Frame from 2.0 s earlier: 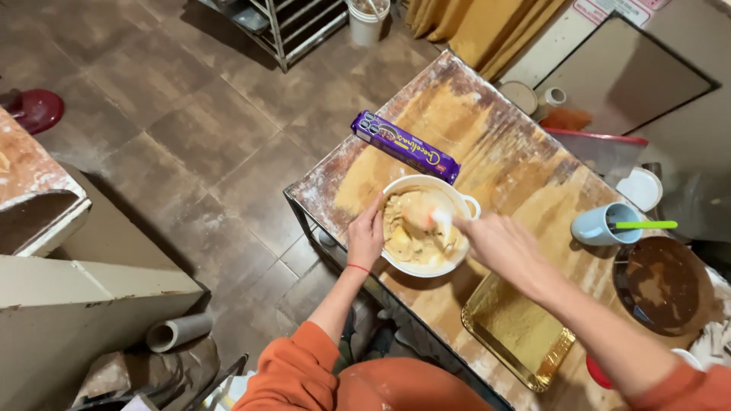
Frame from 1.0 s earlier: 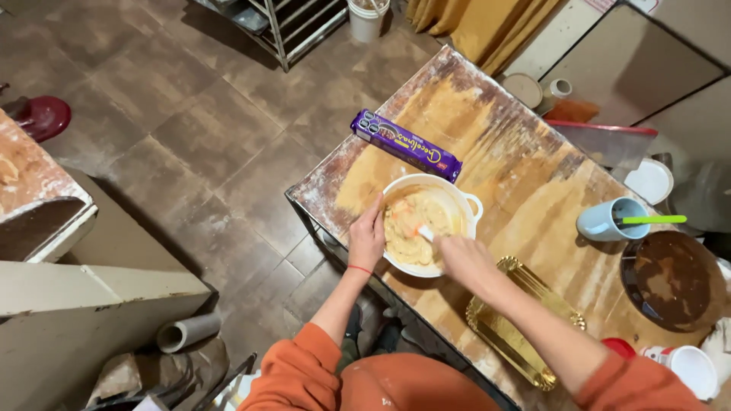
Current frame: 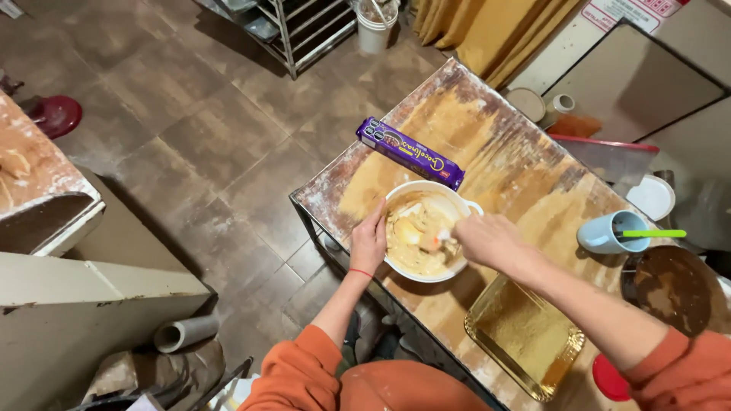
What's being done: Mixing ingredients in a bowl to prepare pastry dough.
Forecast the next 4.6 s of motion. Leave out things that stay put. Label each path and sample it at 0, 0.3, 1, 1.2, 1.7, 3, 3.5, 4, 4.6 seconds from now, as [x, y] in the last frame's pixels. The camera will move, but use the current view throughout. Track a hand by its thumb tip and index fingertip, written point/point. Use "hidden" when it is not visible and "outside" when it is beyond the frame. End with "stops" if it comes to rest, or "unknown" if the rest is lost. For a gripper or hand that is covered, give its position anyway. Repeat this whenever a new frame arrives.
white and orange spatula: [444, 236] [436, 243] [422, 238] [444, 239] [439, 228] [435, 246] [428, 240] [427, 233] [443, 231]
right hand: [461, 243]/[455, 241] [460, 253]/[446, 249] [452, 253]/[438, 246] [472, 249]/[457, 245] [462, 242]/[449, 239] [464, 266]/[446, 260] [458, 258]/[440, 251] [445, 259]/[437, 254] [454, 251]/[451, 246]

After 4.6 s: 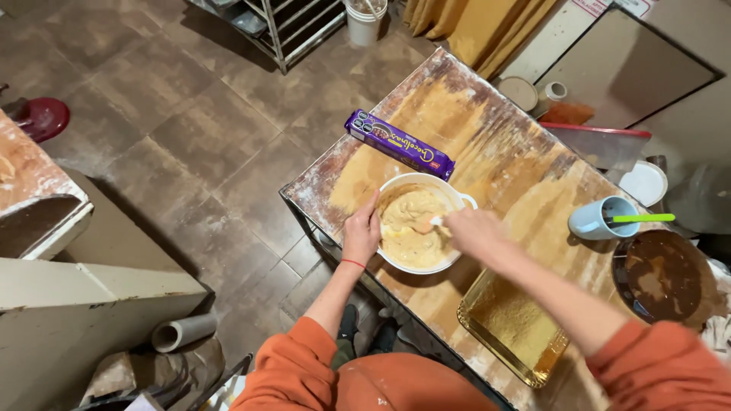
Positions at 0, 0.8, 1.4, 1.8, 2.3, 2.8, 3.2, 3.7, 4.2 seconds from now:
white and orange spatula: [437, 221] [429, 223] [432, 245] [424, 244] [440, 240] [449, 234] [423, 240] [452, 204] [411, 233]
right hand: [450, 242]/[447, 236] [462, 237]/[438, 228] [458, 265]/[444, 256] [451, 262]/[435, 254] [464, 249]/[449, 244] [473, 239]/[458, 232] [459, 252]/[440, 239] [473, 209]/[474, 211] [427, 245]/[410, 240]

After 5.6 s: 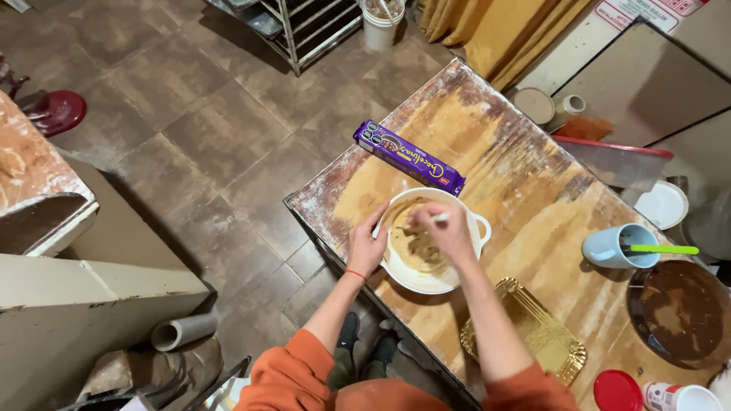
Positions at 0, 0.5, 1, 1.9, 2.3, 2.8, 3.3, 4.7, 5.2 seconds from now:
white and orange spatula: [427, 223] [469, 223] [451, 262] [453, 264] [442, 271] [466, 245] [466, 221] [466, 240] [463, 229]
right hand: [417, 211]/[412, 219] [499, 203]/[481, 223] [459, 243]/[447, 270] [456, 248]/[447, 268] [441, 263]/[436, 277] [462, 232]/[458, 252] [464, 206]/[458, 232] [491, 208]/[478, 233] [484, 200]/[472, 224]

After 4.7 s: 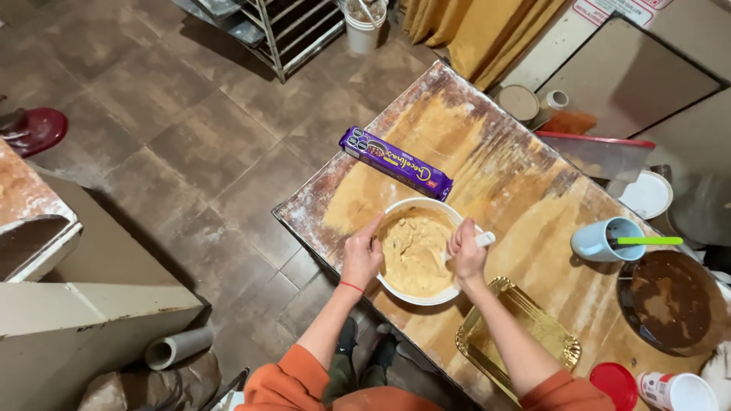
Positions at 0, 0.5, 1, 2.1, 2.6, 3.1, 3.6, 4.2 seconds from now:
white and orange spatula: [459, 249] [456, 237] [453, 230] [441, 243] [452, 231] [445, 239] [434, 284] [436, 257]
right hand: [482, 215]/[471, 241] [475, 208]/[464, 231] [476, 200]/[460, 223] [461, 215]/[448, 235] [469, 204]/[457, 228] [461, 214]/[447, 236] [438, 285]/[436, 280] [443, 274]/[439, 261]

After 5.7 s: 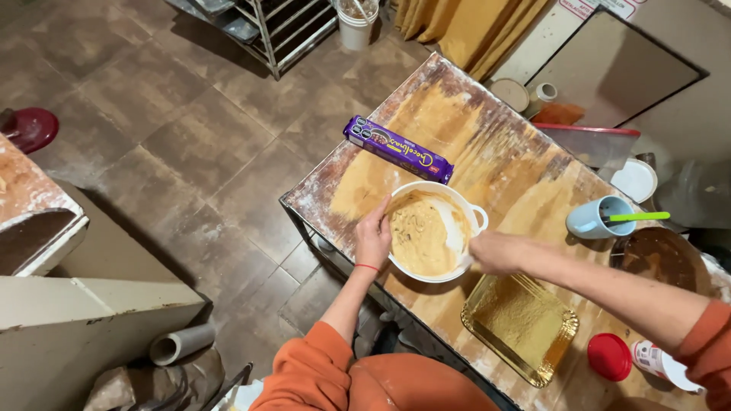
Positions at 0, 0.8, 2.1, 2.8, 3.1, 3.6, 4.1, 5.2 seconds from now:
white and orange spatula: [468, 258] [453, 230] [424, 242] [434, 254] [434, 207] [425, 218] [454, 246] [426, 224]
right hand: [490, 257]/[487, 261] [480, 257]/[467, 236] [448, 261]/[437, 255] [460, 265]/[445, 260] [460, 222]/[442, 213] [454, 217]/[434, 219] [468, 244]/[461, 244] [464, 236]/[442, 226]

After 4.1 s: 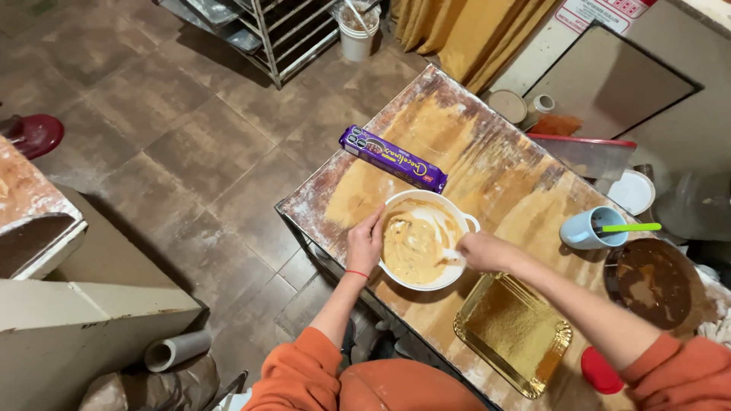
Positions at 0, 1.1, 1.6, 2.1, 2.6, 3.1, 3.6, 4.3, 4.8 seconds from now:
white and orange spatula: [452, 255] [425, 232] [427, 229] [439, 233] [447, 221] [432, 278] [468, 236] [429, 235] [432, 243]
right hand: [466, 253]/[459, 253] [462, 245]/[440, 234] [459, 252]/[442, 239] [459, 249]/[447, 239] [472, 235]/[456, 230] [447, 280]/[439, 284] [489, 245]/[480, 235] [451, 256]/[441, 252] [453, 261]/[440, 256]

